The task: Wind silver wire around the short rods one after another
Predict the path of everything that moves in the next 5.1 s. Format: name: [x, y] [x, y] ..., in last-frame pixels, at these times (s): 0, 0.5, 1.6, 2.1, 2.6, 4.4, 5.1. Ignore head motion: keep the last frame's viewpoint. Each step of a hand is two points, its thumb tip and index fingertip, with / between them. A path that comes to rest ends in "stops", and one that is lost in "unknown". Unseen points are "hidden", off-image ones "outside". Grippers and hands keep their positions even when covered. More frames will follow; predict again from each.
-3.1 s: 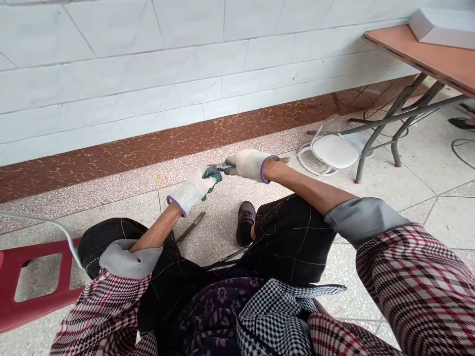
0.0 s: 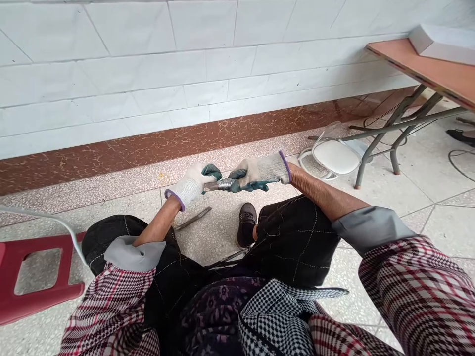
short rod with silver wire coil: [243, 167] [240, 165] [248, 177] [242, 159] [246, 173] [239, 173] [233, 162]
thin silver wire: [225, 184] [224, 163] [226, 184] [226, 152] [227, 177] [216, 180] [216, 155]
slightly bent short rod with wire: [194, 219] [195, 219] hidden [198, 212] [208, 199] stops
left hand: [218, 180]/[220, 175] [223, 179]/[225, 177] [221, 188]/[221, 185] [219, 174]/[218, 173] [221, 184]/[217, 181] [216, 171]/[213, 172] [217, 165]/[215, 157]

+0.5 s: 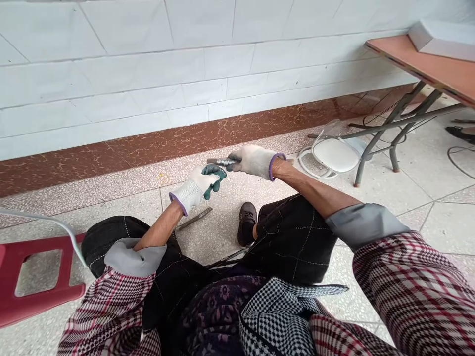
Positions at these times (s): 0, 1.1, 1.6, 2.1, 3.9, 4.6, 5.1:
short rod with silver wire coil: [239, 164] [247, 176] [241, 158] [246, 172] [238, 172] [232, 161] [232, 160]
thin silver wire: [223, 162] [226, 183] [225, 151] [226, 176] [215, 179] [215, 154] [212, 151]
slightly bent short rod with wire: [194, 219] hidden [198, 212] [208, 198] stops
left hand: [222, 179]/[224, 176] [221, 187]/[221, 184] [218, 173]/[218, 172] [221, 184]/[217, 180] [216, 170]/[212, 172] [216, 164]/[215, 156] [213, 157]/[211, 152]

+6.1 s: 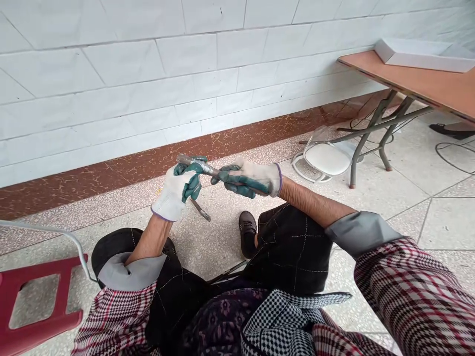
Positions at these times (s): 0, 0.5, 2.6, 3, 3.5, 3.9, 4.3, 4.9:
short rod with silver wire coil: [221, 175] [219, 170] [231, 168] [236, 184] [236, 163] [233, 160] [239, 158] [236, 164]
thin silver wire: [201, 166] [204, 161] [215, 163] [221, 188] [218, 156] [217, 154] [221, 148] [217, 164]
slightly bent short rod with wire: [200, 209] [202, 209] [229, 208] stops
left hand: [200, 170]/[203, 163] [200, 172]/[203, 160] [208, 181]/[209, 180] [210, 190]/[208, 185] [208, 183]/[213, 182] [206, 183]/[212, 183] stops
right hand: [215, 176]/[215, 184] [214, 174]/[216, 179] [221, 172]/[224, 177] [224, 186]/[225, 185] [226, 165]/[226, 168] [227, 163]/[227, 166] [227, 158]/[226, 165] [228, 172]/[228, 170]

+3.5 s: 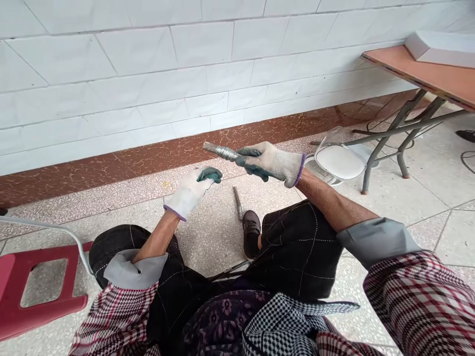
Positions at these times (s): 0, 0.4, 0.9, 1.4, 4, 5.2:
short rod with silver wire coil: [245, 161] [242, 158] [249, 156] [244, 163] hidden [241, 178]
thin silver wire: [226, 153] [226, 151] [231, 145] [225, 161] [212, 167] [224, 182]

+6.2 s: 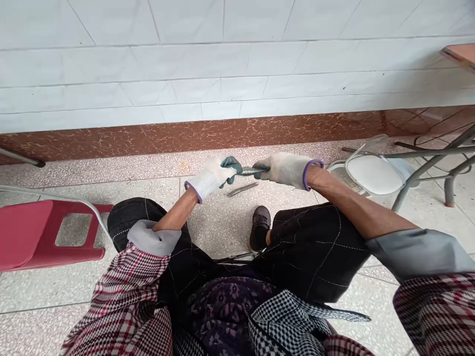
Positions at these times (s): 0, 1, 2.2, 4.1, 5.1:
short rod with silver wire coil: [269, 169] [267, 177] [271, 155] [266, 154] [270, 151]
thin silver wire: [248, 171] [247, 179] [250, 152] [244, 153] [250, 148]
slightly bent short rod with wire: [243, 189] [248, 204] stops
right hand: [252, 180]/[251, 178] [255, 187]/[254, 183] [256, 164]/[261, 163] [252, 168]/[252, 167] [258, 158]/[264, 159]

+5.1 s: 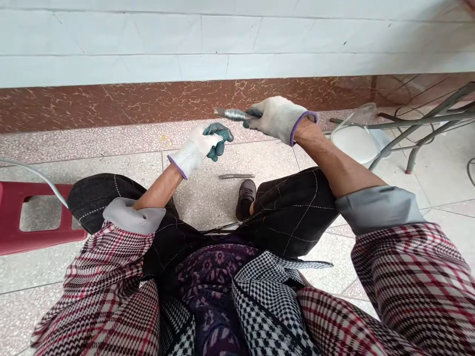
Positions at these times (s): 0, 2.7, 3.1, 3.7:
short rod with silver wire coil: [258, 119] hidden hidden [240, 114]
thin silver wire: [235, 115] [234, 157] [229, 120] [226, 100]
left hand: [227, 137]/[229, 139] [220, 135]/[222, 133] [224, 138]/[229, 138] [212, 128]/[215, 122]

